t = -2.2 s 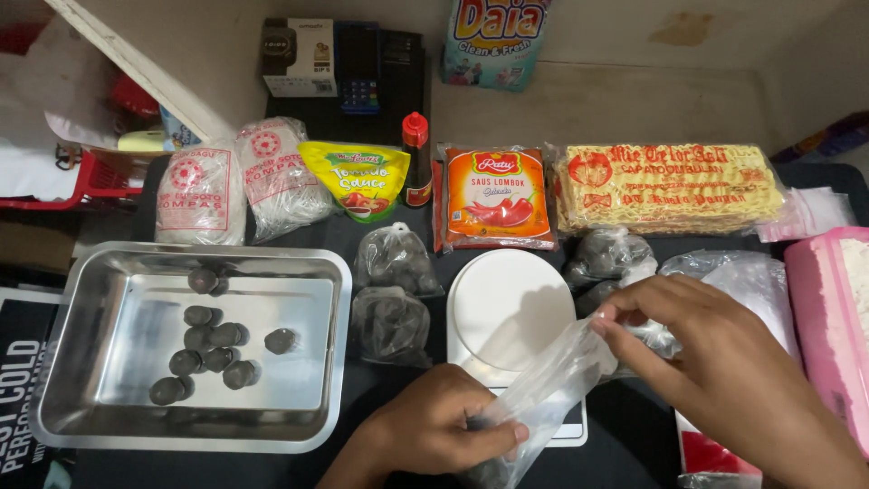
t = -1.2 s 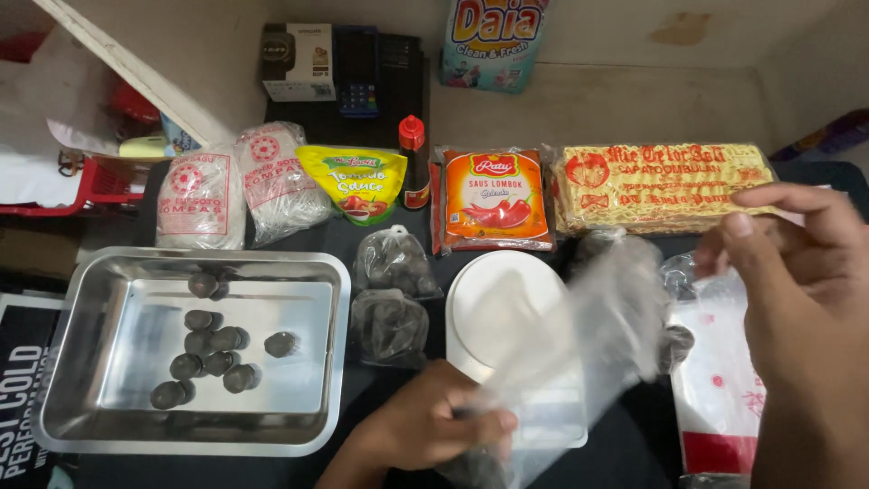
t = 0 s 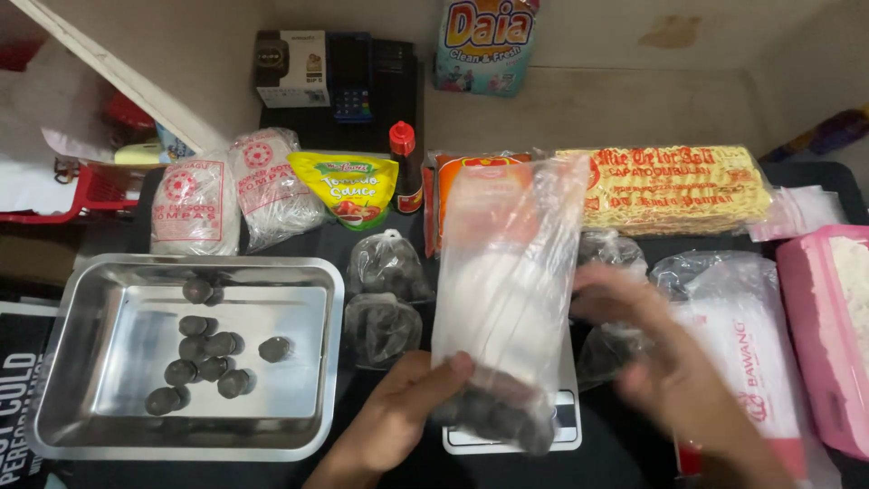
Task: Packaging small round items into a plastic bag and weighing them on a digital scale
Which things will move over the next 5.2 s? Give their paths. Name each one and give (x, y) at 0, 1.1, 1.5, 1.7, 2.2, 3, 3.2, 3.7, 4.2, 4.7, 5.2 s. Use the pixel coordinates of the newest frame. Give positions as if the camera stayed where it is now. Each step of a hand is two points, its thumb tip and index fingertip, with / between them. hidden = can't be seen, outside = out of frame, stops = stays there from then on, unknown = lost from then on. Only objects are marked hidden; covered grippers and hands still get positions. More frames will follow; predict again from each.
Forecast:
clear plastic bag of dark round items: (504, 333) (497, 292) (496, 291) (499, 291) (499, 294) (492, 294) (495, 295) (493, 297) (489, 298) (499, 309) (517, 318)
left hand: (469, 360)/(522, 393) (509, 346)/(486, 277) (508, 352)/(487, 284) (516, 365)/(486, 282) (511, 353)/(494, 302) (504, 354)/(486, 288) (514, 363)/(487, 285) (508, 367)/(502, 304) (504, 360)/(494, 291) (493, 343)/(500, 280) (493, 340)/(483, 268)
right hand: (638, 376)/(602, 281) (526, 365)/(529, 280) (529, 370)/(541, 276) (527, 364)/(548, 277) (529, 363)/(553, 284) (517, 374)/(520, 305) (520, 366)/(521, 315) (519, 359)/(510, 322) (518, 362)/(516, 315) (537, 352)/(525, 329) (546, 357)/(529, 307)

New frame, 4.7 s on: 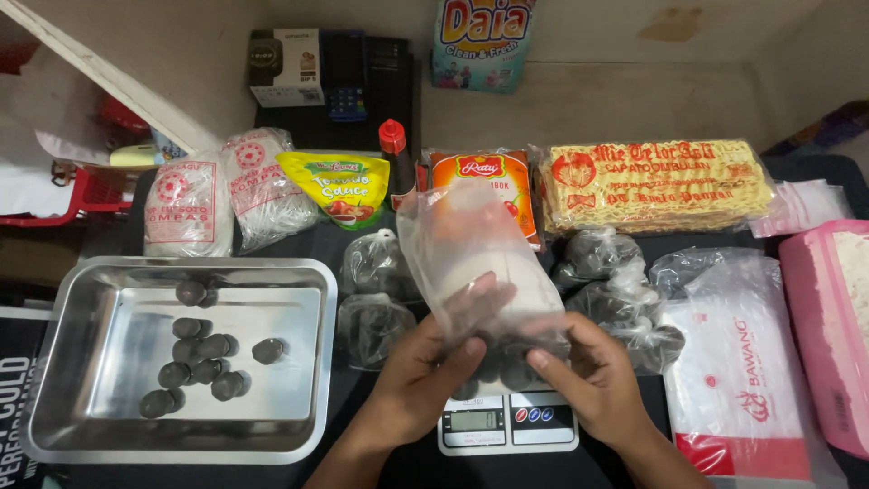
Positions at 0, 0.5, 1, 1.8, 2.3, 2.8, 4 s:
clear plastic bag of dark round items: (492, 310) (510, 318) (546, 319) (539, 333) (536, 343) (524, 337) (510, 327)
left hand: (483, 344)/(491, 280) (484, 341)/(475, 268) (500, 356)/(492, 300) (523, 404)/(533, 361) (492, 407)/(493, 345) (489, 382)/(500, 350) (451, 355)/(440, 310)
right hand: (531, 353)/(519, 329) (539, 358)/(523, 306) (583, 320)/(544, 301) (600, 301)/(526, 280) (609, 295)/(542, 270) (587, 287)/(523, 269) (614, 261)/(544, 233)

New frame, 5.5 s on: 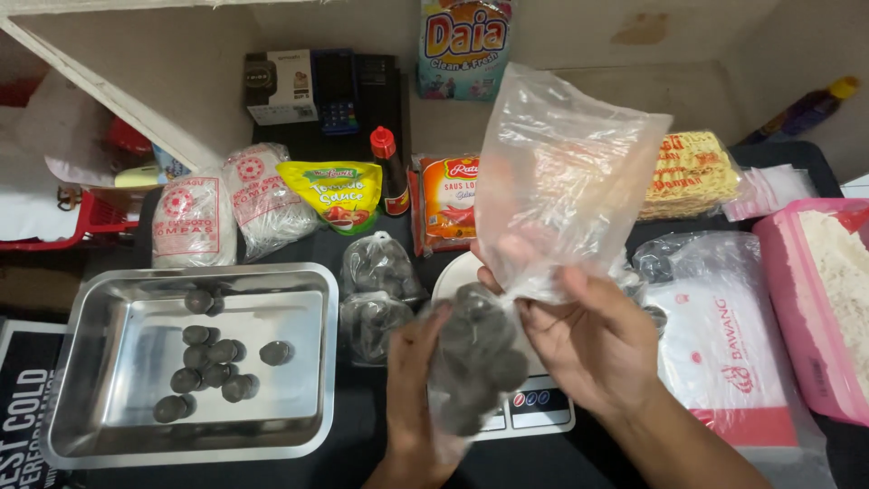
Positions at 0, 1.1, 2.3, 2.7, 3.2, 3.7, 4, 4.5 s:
clear plastic bag of dark round items: (486, 333) (494, 279) (474, 312) (441, 302) (464, 307) (448, 308) (459, 315) (456, 297)
left hand: (457, 365)/(435, 323) (475, 344)/(455, 294) (455, 334)/(448, 283) (414, 314)/(414, 291) (430, 368)/(432, 278) (426, 323)/(435, 291) (418, 312)/(404, 280) (439, 337)/(435, 282)
right hand: (570, 272)/(558, 287) (595, 242)/(557, 232) (606, 253)/(576, 246) (593, 281)/(572, 257) (607, 272)/(580, 253) (612, 291)/(594, 258) (597, 302)/(588, 274) (632, 302)/(589, 284)

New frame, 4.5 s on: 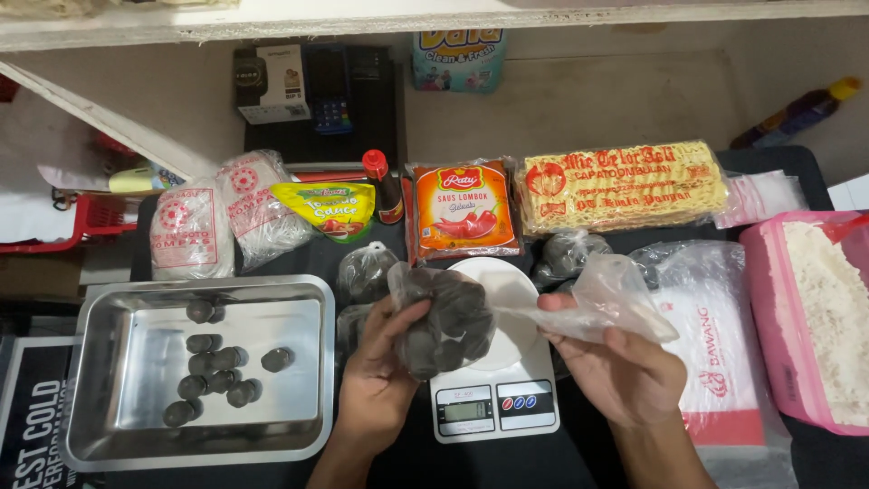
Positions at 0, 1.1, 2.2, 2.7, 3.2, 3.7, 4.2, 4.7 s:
clear plastic bag of dark round items: (448, 321) (441, 327) (447, 338) (434, 351) (439, 341) (443, 335) (445, 353) (422, 341)
left hand: (432, 357)/(429, 307) (429, 361)/(417, 303) (399, 377)/(407, 333) (415, 357)/(413, 332) (406, 342)/(397, 341) (425, 372)/(421, 328) (399, 345)/(405, 346) (385, 327)/(383, 347)
right hand: (614, 331)/(575, 309) (576, 332)/(571, 323) (603, 361)/(597, 348) (560, 370)/(522, 336) (548, 344)/(531, 329) (576, 339)/(548, 278) (562, 336)/(536, 310) (566, 329)/(544, 325)

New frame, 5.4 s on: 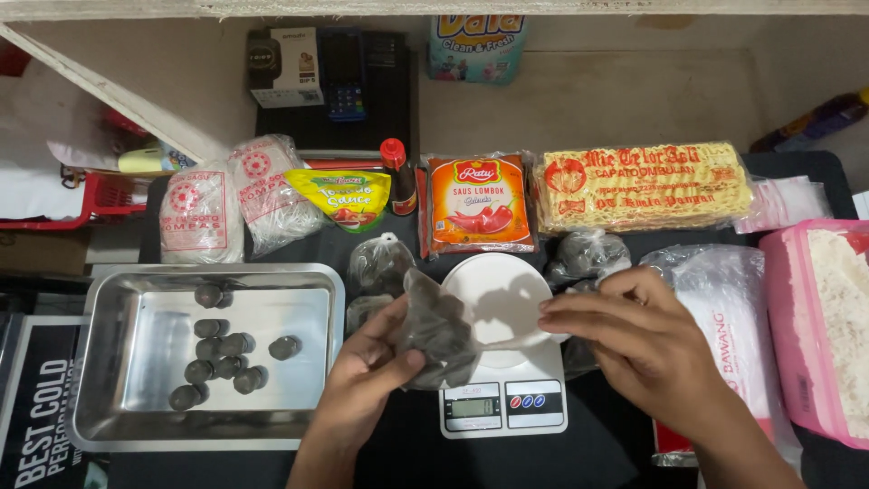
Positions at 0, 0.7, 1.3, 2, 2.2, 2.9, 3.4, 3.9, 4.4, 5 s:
clear plastic bag of dark round items: (437, 336) (441, 327) (471, 346) (467, 333) (476, 338) (478, 355) (506, 382) (502, 350) (502, 349) (507, 343)
left hand: (421, 356)/(420, 297) (427, 349)/(418, 287) (438, 362)/(455, 304) (460, 353)/(442, 299) (474, 369)/(453, 316) (498, 380)/(458, 343) (485, 409)/(488, 337) (473, 355)/(479, 311) (487, 357)/(480, 310) (489, 356)/(491, 317)
right hand: (581, 325)/(549, 319) (569, 361)/(556, 334) (525, 355)/(518, 320) (534, 332)/(506, 301) (533, 331)/(516, 312) (495, 398)/(488, 320) (520, 413)/(509, 343) (538, 381)/(518, 316) (536, 364)/(519, 309) (527, 367)/(523, 308)

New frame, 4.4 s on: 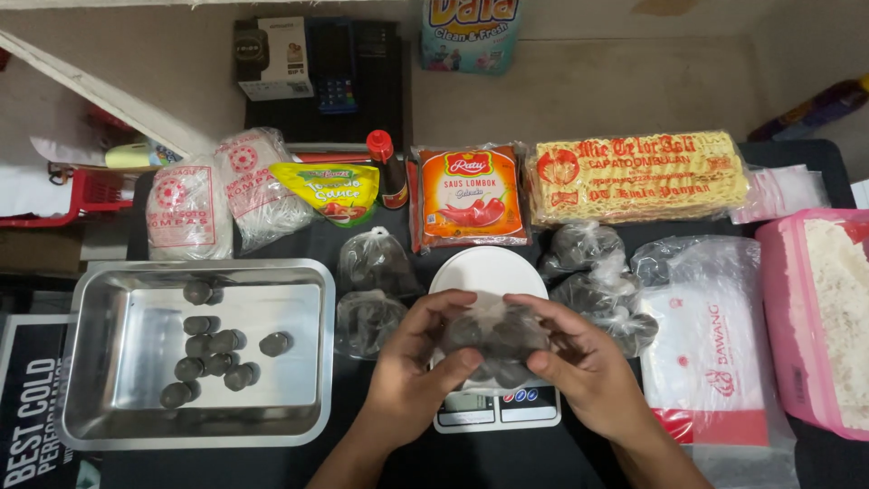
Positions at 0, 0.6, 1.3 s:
left hand: (477, 352)/(471, 305) (480, 351)/(482, 311) (478, 341)/(462, 273)

